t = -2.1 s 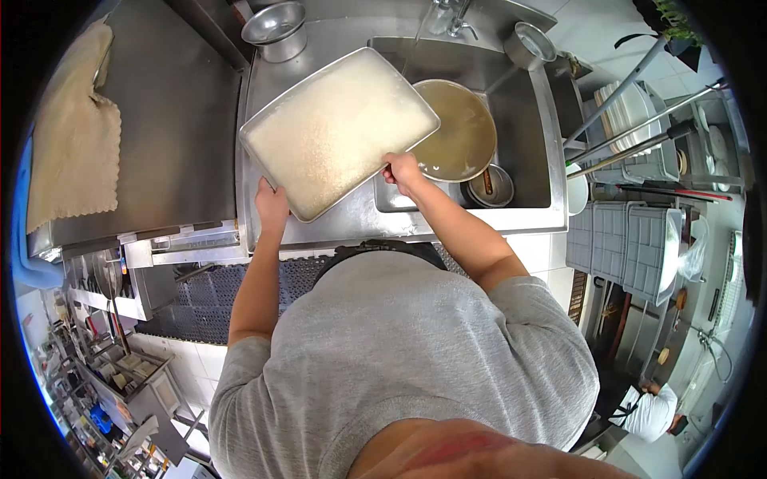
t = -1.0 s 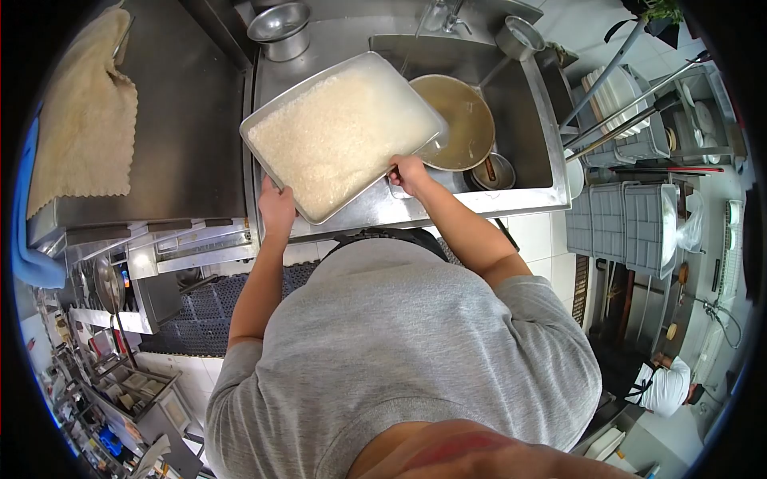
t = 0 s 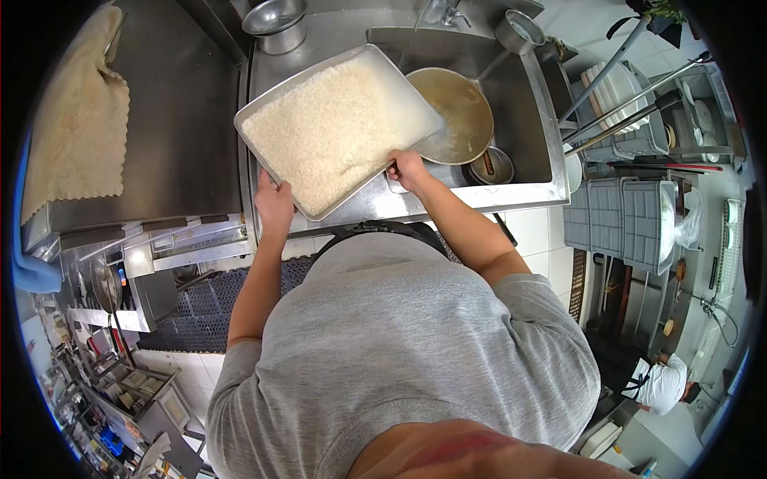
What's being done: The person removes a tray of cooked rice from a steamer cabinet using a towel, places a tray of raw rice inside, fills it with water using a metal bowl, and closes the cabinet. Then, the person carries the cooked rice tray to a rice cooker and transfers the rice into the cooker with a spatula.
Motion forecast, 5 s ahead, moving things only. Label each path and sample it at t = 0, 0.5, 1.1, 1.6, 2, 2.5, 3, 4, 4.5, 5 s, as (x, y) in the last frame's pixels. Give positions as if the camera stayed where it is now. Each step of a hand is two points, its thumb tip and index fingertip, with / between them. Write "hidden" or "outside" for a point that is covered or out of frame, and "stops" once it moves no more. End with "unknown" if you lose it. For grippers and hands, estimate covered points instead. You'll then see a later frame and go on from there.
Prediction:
left hand: (286, 184)/(267, 164) (287, 183)/(266, 163) (287, 182)/(266, 161) (286, 183)/(266, 160) (290, 192)/(276, 180) (281, 206)/(262, 196) (291, 217)/(279, 207) (290, 204)/(280, 194) (286, 211)/(277, 201) (288, 214)/(278, 205)
right hand: (388, 155)/(390, 159) (389, 155)/(390, 159) (390, 155)/(389, 159) (389, 154)/(388, 161) (414, 130)/(418, 135) (382, 65)/(379, 63) (349, 64)/(344, 64) (342, 65)/(320, 74) (359, 36)/(330, 70) (344, 72)/(340, 85)

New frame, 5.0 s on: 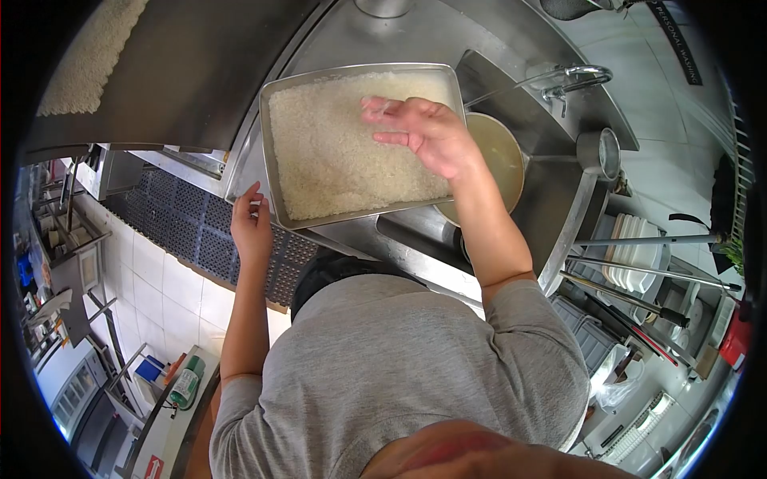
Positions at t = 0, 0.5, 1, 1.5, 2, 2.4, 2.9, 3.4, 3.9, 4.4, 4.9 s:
right hand: (409, 110)/(394, 120) (399, 107)/(384, 123) (398, 125)/(381, 121) (391, 126)/(385, 124) (400, 112)/(377, 120) (398, 141)/(393, 140) (529, 69)/(527, 77) (495, 116)/(499, 109) (270, 192)/(278, 157) (65, 230)/(62, 198) (177, 285)/(174, 265)

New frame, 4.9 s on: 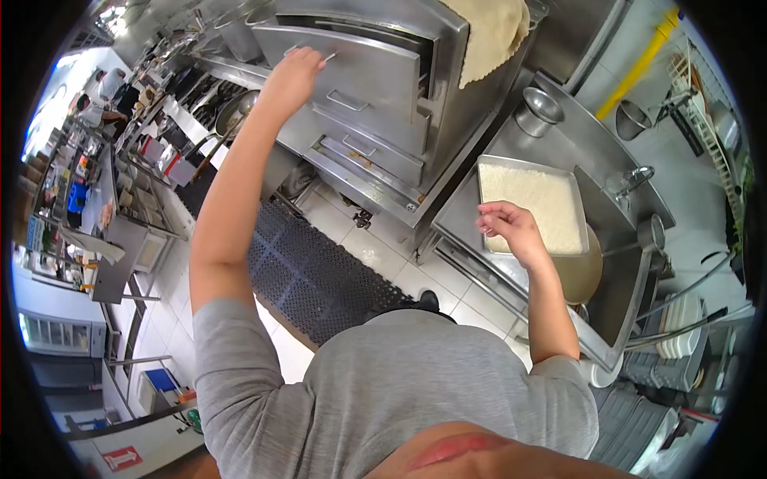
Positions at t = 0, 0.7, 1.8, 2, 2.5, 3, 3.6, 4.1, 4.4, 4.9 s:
steel steamer drawer with handle: (336, 71) (296, 82) (233, 146) (233, 146) (233, 146) (233, 146) (233, 146) (238, 131) (297, 86) (347, 44)
left hand: (325, 63)/(316, 64) (285, 87)/(284, 74) (209, 174)/(204, 160) (200, 186)/(197, 175) (201, 214)/(199, 204) (193, 230)/(191, 221) (194, 206)/(171, 171) (254, 174)/(205, 128) (300, 115)/(262, 71) (350, 83)/(334, 55)
right hand: (487, 220)/(481, 210) (438, 270)/(435, 260) (407, 227)/(404, 223) (400, 227)/(399, 223) (348, 103)/(309, 94) (350, 98)/(327, 86) (344, 177)/(340, 163) (471, 177)/(476, 172) (446, 180)/(451, 175) (469, 207)/(474, 206)

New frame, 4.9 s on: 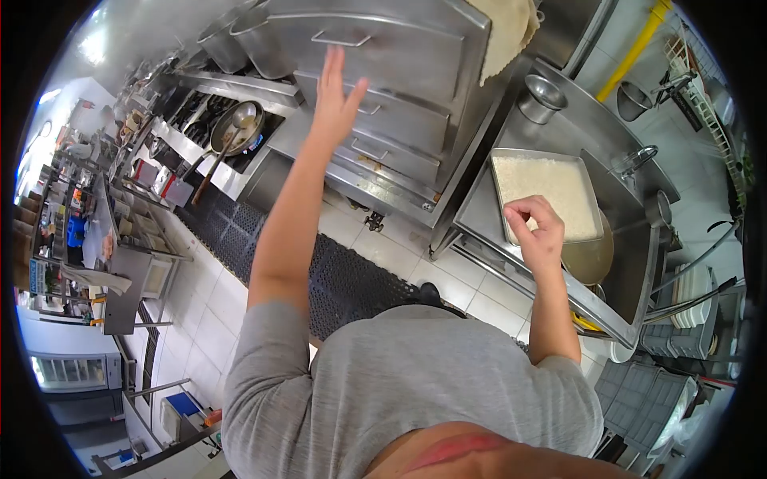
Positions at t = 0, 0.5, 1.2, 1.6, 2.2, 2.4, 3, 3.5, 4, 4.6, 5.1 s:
blue towel: hidden hidden hidden hidden hidden hidden outside (202, 16) hidden (231, 284) (150, 219)
steel steamer drawer with handle: (357, 48) (357, 48) (357, 48) (357, 48) (357, 48) (357, 48) (352, 45) (292, 119) (261, 167) (217, 157) (217, 157)
steel steamer drawer with handle: (378, 115) (358, 119) (278, 220) (276, 222) (312, 168) (358, 112) (365, 163) (365, 163) (365, 163) hidden hidden
left hand: (367, 88)/(345, 58) (363, 126)/(363, 122) (285, 243)/(282, 238) (273, 245)/(271, 225) (293, 175)/(305, 173) (331, 103)/(339, 115) (351, 52)/(347, 48) (279, 134)/(275, 125) (263, 208)/(245, 185) (157, 308)/(126, 246) (124, 149)/(126, 148)
right hand: (509, 212)/(512, 211) (477, 238)/(481, 236) (447, 284)/(451, 281) (545, 249)/(545, 247) (581, 208)/(579, 207) (574, 184)/(572, 180) outside unknown

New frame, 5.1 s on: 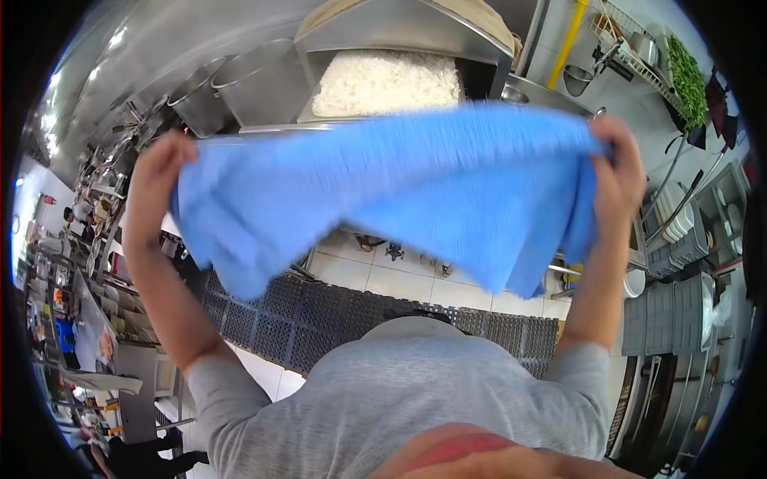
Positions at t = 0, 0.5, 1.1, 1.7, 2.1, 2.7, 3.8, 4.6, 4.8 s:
blue towel: (389, 180) (387, 131) (387, 133) (365, 108) (341, 142) (315, 161) (505, 280) (616, 389) (628, 368)
metal tray of cooked rice: (387, 86) (387, 71) (388, 69) hidden hidden hidden (461, 156) (638, 327) (642, 322)
left hand: (189, 158)/(193, 158) (301, 113)/(284, 121) (302, 108)/(297, 119) (261, 59)/(268, 70) (229, 79)/(246, 92) (197, 129)/(200, 126) (343, 280)/(389, 236) (603, 369)/(606, 359) (622, 344)/(621, 341)
right hand: (586, 153)/(588, 130) (451, 116)/(465, 128) (450, 112)/(455, 123) (479, 51)/(460, 67) (450, 83)/(470, 53) (412, 91)/(423, 79) (608, 276)/(575, 240) (640, 410)/(644, 383) (645, 390)/(644, 372)

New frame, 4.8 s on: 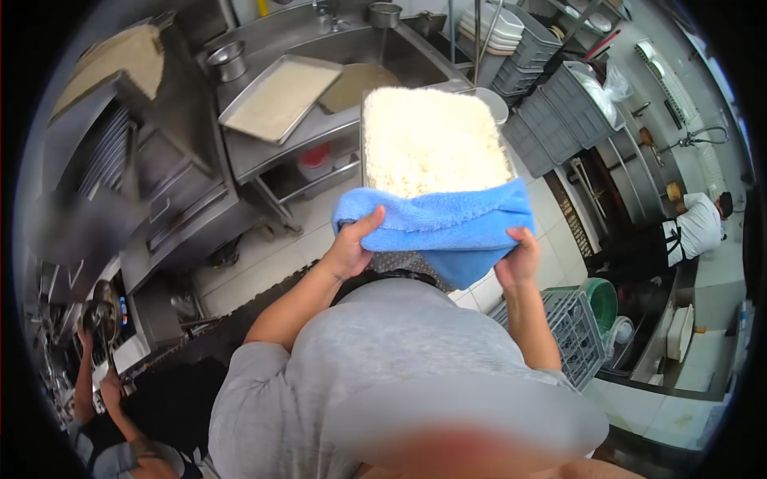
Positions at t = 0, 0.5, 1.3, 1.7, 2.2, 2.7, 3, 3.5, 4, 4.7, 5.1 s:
metal tray of raw rice: (280, 98) (280, 98) (280, 98) (280, 98) (280, 98) (280, 98) (280, 98) (282, 97) (292, 117) (291, 136) (270, 111)
blue towel: (437, 225) (457, 123) (480, 98) (473, 102) stops
metal tray of cooked rice: (435, 152) (459, 91) (460, 73) (458, 77) (454, 70) stops
left hand: (379, 208)/(394, 201) (426, 100)/(433, 108) (458, 91)/(457, 100) (444, 104)/(439, 114) (428, 114)/(420, 132) (309, 141)/(303, 148) (236, 146)/(228, 155) (244, 132)/(235, 135) (235, 159)/(224, 160) (286, 178)/(283, 179) (228, 156)/(223, 162)
right hand: (511, 230)/(500, 205) (505, 133)/(497, 127) (503, 95)/(494, 97) (514, 95)/(506, 100) (529, 106)/(526, 114) (466, 34)/(465, 27) (385, 49)/(388, 40) (315, 60)/(319, 62) (342, 86)/(343, 84) (308, 101)/(313, 100) (333, 63)/(340, 66)

